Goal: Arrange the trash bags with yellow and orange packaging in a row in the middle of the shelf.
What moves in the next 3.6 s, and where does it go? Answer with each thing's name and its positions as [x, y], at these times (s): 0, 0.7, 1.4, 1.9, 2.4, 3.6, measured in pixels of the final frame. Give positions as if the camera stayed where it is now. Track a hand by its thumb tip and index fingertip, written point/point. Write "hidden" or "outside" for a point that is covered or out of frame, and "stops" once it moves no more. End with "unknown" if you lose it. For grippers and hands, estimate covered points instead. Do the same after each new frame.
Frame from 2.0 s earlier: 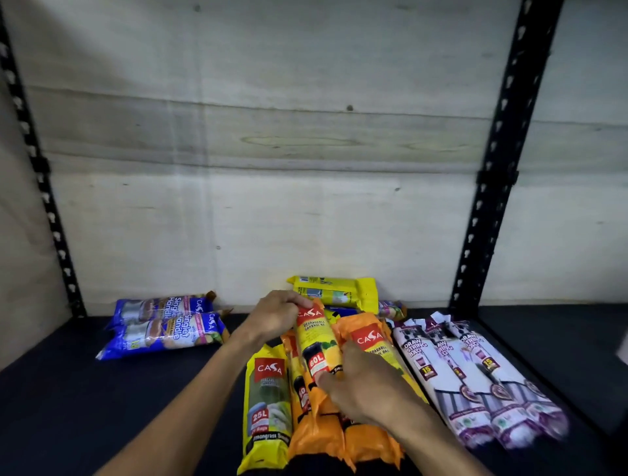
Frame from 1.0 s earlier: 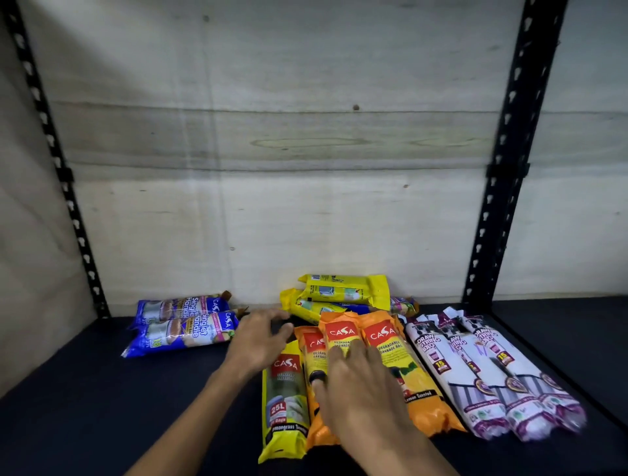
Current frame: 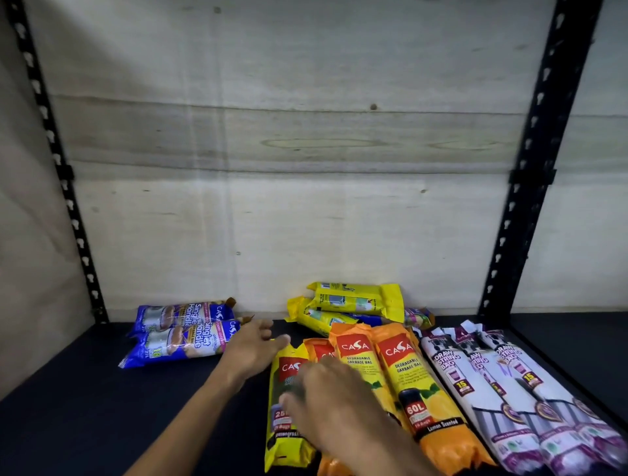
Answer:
yellow 25L trash bag pack: [355, 299] [347, 297] [335, 274] [252, 337] [252, 390] [245, 396]
yellow 25L trash bag pack: [320, 318] [320, 318] [320, 318] [320, 318] [320, 318] [307, 307]
left hand: [290, 339]/[274, 323] [327, 310]/[329, 280] [314, 288]/[313, 289] [244, 358]/[238, 377] [239, 394]/[218, 420] [212, 401]/[205, 379]
right hand: [281, 395]/[297, 377] [366, 316]/[364, 283] [354, 261]/[353, 236] [256, 300]/[274, 285] [242, 345]/[259, 323] [302, 320]/[306, 290]

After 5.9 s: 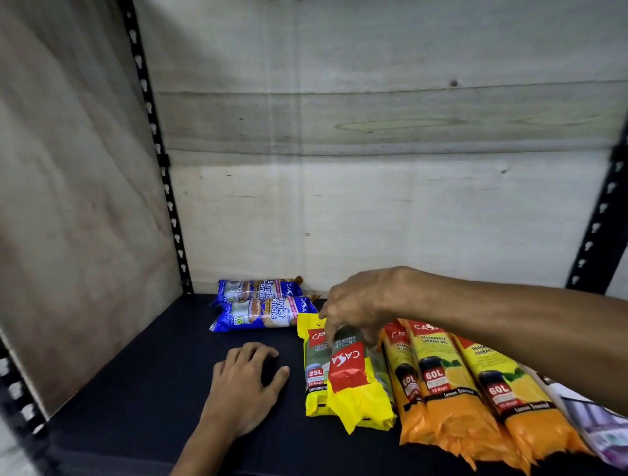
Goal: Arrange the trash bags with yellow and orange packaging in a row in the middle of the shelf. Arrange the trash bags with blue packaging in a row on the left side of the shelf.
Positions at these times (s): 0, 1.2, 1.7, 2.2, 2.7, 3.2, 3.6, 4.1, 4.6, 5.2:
blue trash bag pack: [458, 299] [458, 299] [458, 299] [458, 299] [458, 299] [458, 299] [457, 299] [451, 299] [399, 261] [290, 331]
left hand: [287, 365]/[280, 350] [288, 366]/[280, 351] [317, 347]/[314, 335] [315, 352]/[312, 329] [323, 349]/[315, 331] [380, 275]/[374, 278] [431, 285]/[411, 286] [443, 290]/[425, 289] [371, 250]/[366, 254] [281, 350]/[270, 348]
right hand: [371, 344]/[330, 338] [324, 341]/[347, 310] [336, 346]/[366, 321] [370, 421]/[346, 332] [365, 408]/[347, 332] [464, 307]/[465, 292] [487, 285]/[504, 301] [479, 292]/[488, 307] [430, 239]/[440, 252] [292, 295]/[303, 297]

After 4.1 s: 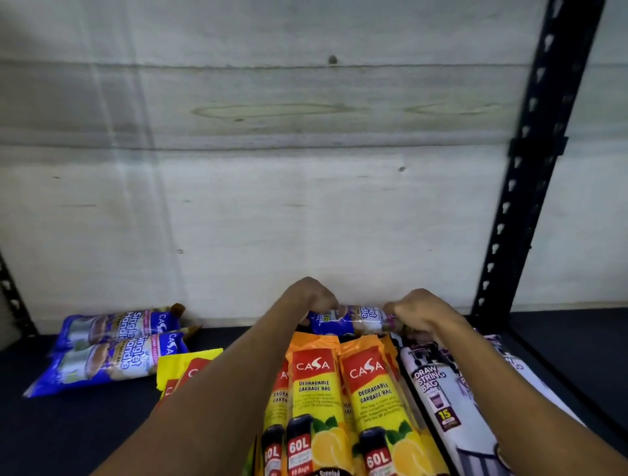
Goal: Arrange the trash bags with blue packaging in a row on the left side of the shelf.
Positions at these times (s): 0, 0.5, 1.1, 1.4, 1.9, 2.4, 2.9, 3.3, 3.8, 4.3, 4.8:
blue trash bag pack: [353, 320] [268, 286] [95, 407] [91, 450] [76, 466] [86, 459] [96, 456] [96, 454] [108, 448] [115, 448] [115, 448]
blue trash bag pack: [110, 361] [110, 361] [110, 361] [110, 361] [77, 368] [99, 362] [54, 388] outside outside outside outside
left hand: [343, 310]/[326, 309] [236, 273]/[228, 278] [46, 453]/[41, 447] outside [34, 393]/[38, 385] [82, 377]/[104, 333] [46, 400]/[63, 357] [9, 432]/[21, 399] [41, 460]/[21, 451] [84, 408]/[86, 359] [128, 406]/[101, 357]
right hand: [384, 309]/[395, 325] [310, 255]/[319, 271] [110, 348]/[135, 346] [85, 398]/[128, 367] [116, 363]/[143, 347] [80, 413]/[130, 371] [87, 421]/[139, 371] [89, 419]/[142, 368] [102, 416]/[154, 370] [143, 325]/[173, 315] [174, 325]/[192, 329]

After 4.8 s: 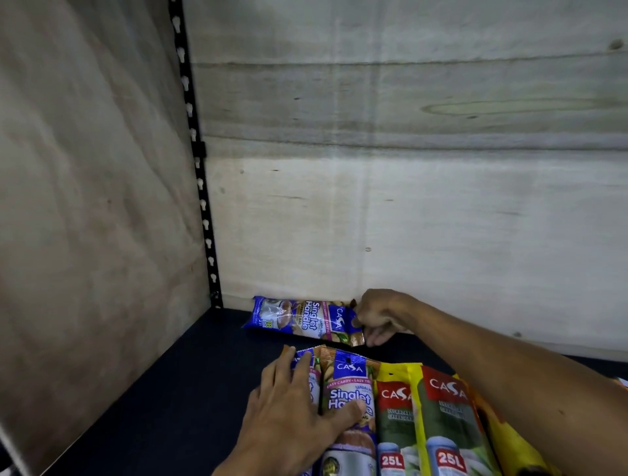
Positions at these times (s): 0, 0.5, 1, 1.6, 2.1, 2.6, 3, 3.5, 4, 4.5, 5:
orange 60L trash bag pack: [560, 396] [560, 396] [560, 396] [560, 396] [560, 396] [560, 396] [560, 396] [560, 396] [560, 396] [560, 396] outside
yellow 25L trash bag pack: [456, 442] [456, 442] [456, 442] [456, 442] [456, 442] [456, 442] [456, 442] [449, 452] [444, 455] [443, 443] [447, 442]
blue trash bag pack: [304, 319] [302, 298] [305, 288] [327, 377] [314, 429] [310, 421] [316, 419] stops
left hand: [362, 400]/[307, 342] [290, 335]/[269, 295] [288, 336]/[282, 299] [353, 409]/[327, 359] [305, 380]/[286, 362] [310, 395]/[307, 374] [321, 378]/[307, 349] outside/[465, 391] outside/[464, 400] outside/[447, 389] outside
right hand: [351, 321]/[361, 327] [339, 277]/[332, 284] [348, 246]/[332, 261] [329, 309]/[337, 319] [324, 355]/[338, 346] [322, 369]/[338, 363] [342, 338]/[358, 327] outside/[466, 387] outside/[469, 385] outside/[479, 384] outside

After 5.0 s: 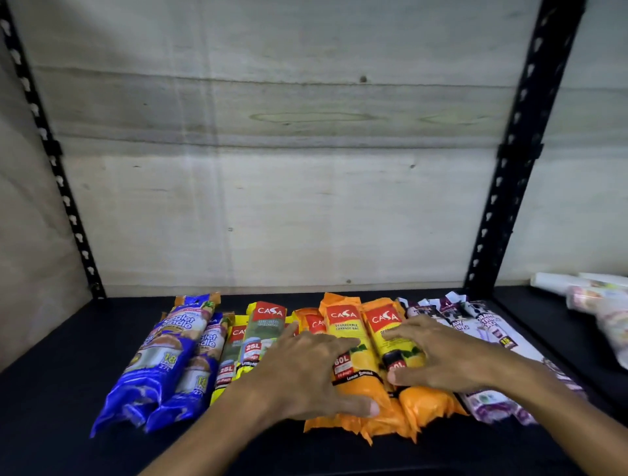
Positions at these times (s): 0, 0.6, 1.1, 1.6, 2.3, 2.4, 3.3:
orange 60L trash bag pack: [404, 357] [399, 354] [399, 354] [403, 354] [418, 352] stops
left hand: [378, 409]/[360, 334] [374, 428]/[363, 336] [386, 423]/[377, 337] [391, 421]/[373, 337] [498, 385]/[467, 340] [504, 388]/[474, 342] [449, 328]/[420, 285]
right hand: [384, 380]/[377, 330] [425, 425]/[389, 325] [408, 435]/[378, 337] [414, 431]/[383, 337] [495, 351]/[494, 335] [497, 356]/[496, 333] [456, 317]/[467, 297]

